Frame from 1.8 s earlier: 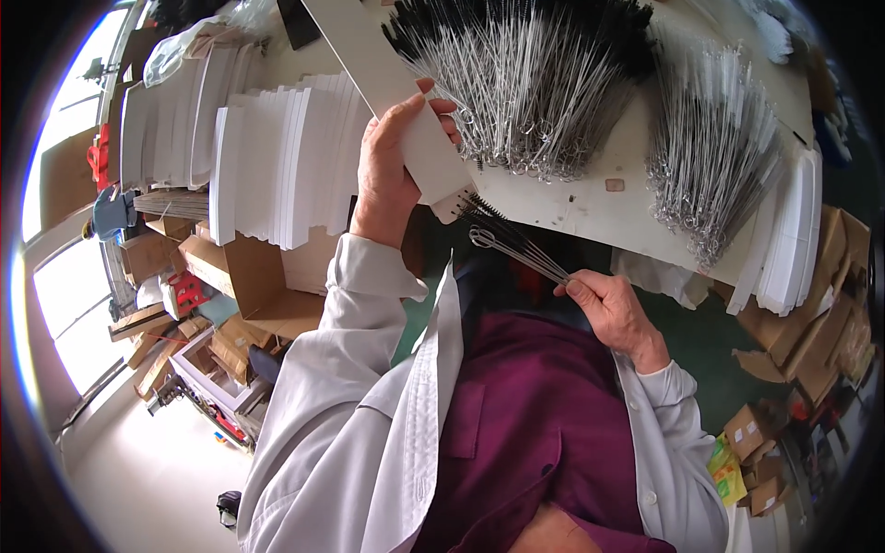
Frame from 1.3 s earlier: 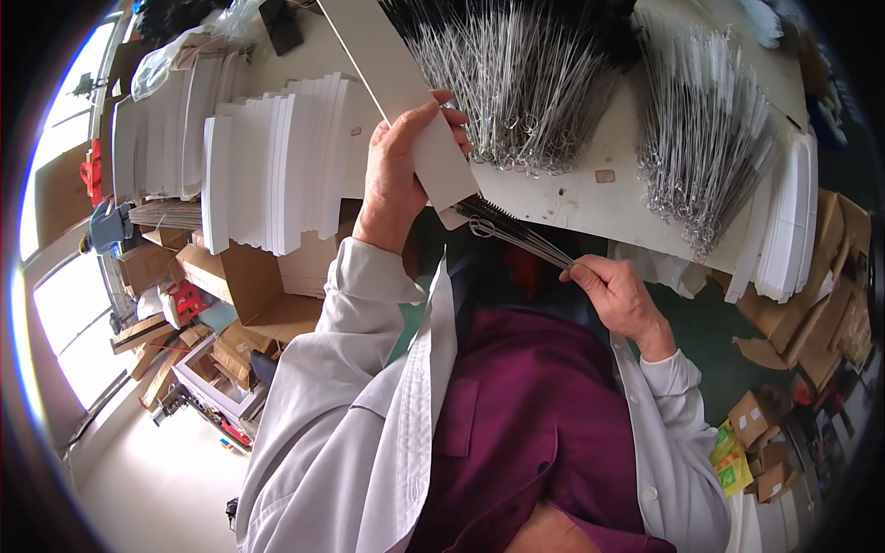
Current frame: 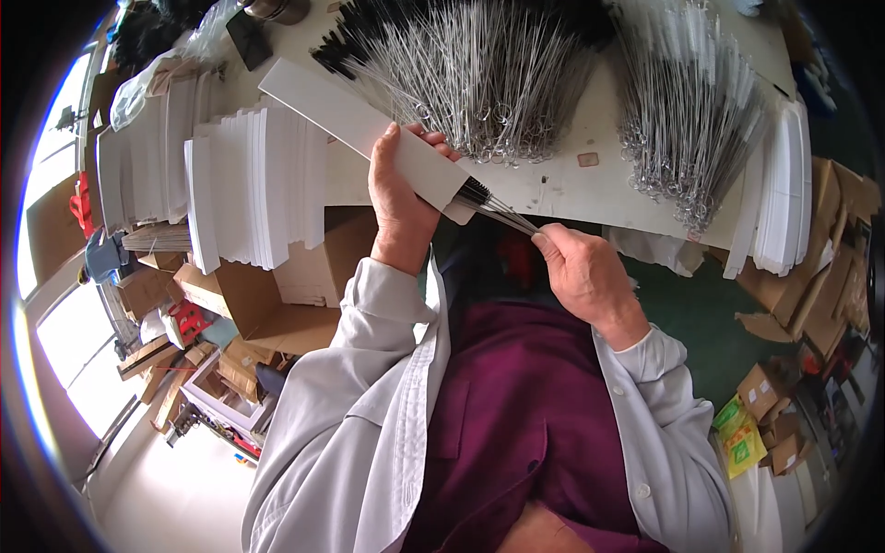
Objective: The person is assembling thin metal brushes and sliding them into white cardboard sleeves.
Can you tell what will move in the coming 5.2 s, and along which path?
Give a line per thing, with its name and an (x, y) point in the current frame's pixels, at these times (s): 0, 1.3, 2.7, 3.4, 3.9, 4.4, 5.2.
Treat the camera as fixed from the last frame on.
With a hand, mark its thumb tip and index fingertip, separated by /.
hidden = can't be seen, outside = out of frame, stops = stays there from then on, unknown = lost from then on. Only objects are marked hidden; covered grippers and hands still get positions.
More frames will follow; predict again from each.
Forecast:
white cardboard sleeve: (368, 133) (381, 129) (466, 257) (479, 266) (507, 256) (523, 256) (533, 260)
bunch of thin metal brushes: (495, 209) (507, 194) (560, 230) hidden hidden hidden hidden
left hand: (392, 126)/(420, 127) (409, 122)/(441, 129) (519, 260)/(514, 218) (526, 267)/(514, 223) (529, 267)/(515, 230) (548, 274)/(533, 215) (542, 278)/(550, 231)
right hand: (539, 237)/(547, 241) (540, 232)/(549, 210) (589, 215)/(580, 201) (558, 230)/(563, 213) (549, 249)/(552, 225) (560, 255)/(542, 234) (565, 246)/(563, 229)

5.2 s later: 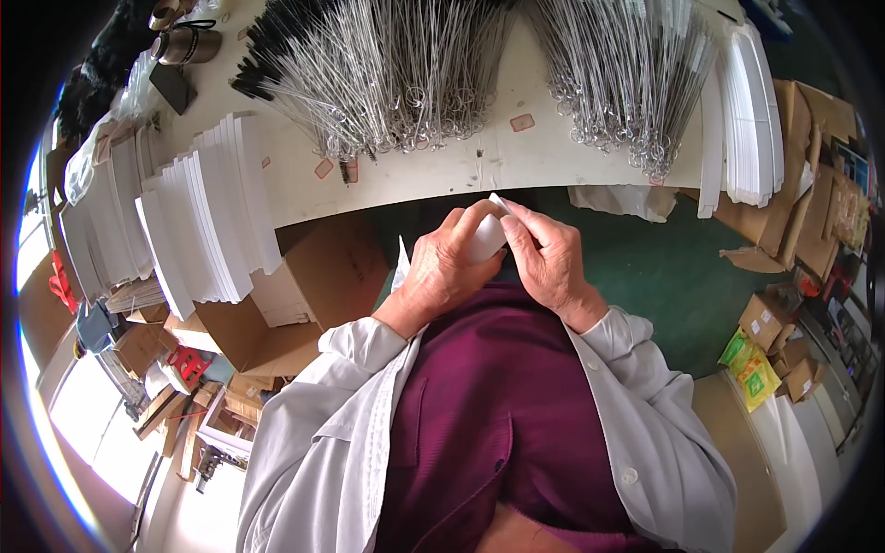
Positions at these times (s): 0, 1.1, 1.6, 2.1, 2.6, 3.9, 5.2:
white cardboard sleeve: (480, 241) (483, 242) (478, 243) (469, 237) (392, 250) hidden hidden
left hand: (496, 256)/(492, 205) (499, 250)/(480, 213) (491, 252)/(472, 210) (486, 245)/(466, 208) (393, 259)/(386, 248) (188, 225)/(183, 219) (437, 230)/(430, 218)
right hand: (508, 219)/(505, 201) (501, 213)/(499, 221) (483, 239)/(486, 206) (481, 234)/(477, 207) (483, 202)/(475, 188) (497, 207)/(493, 209) (681, 201)/(703, 194)

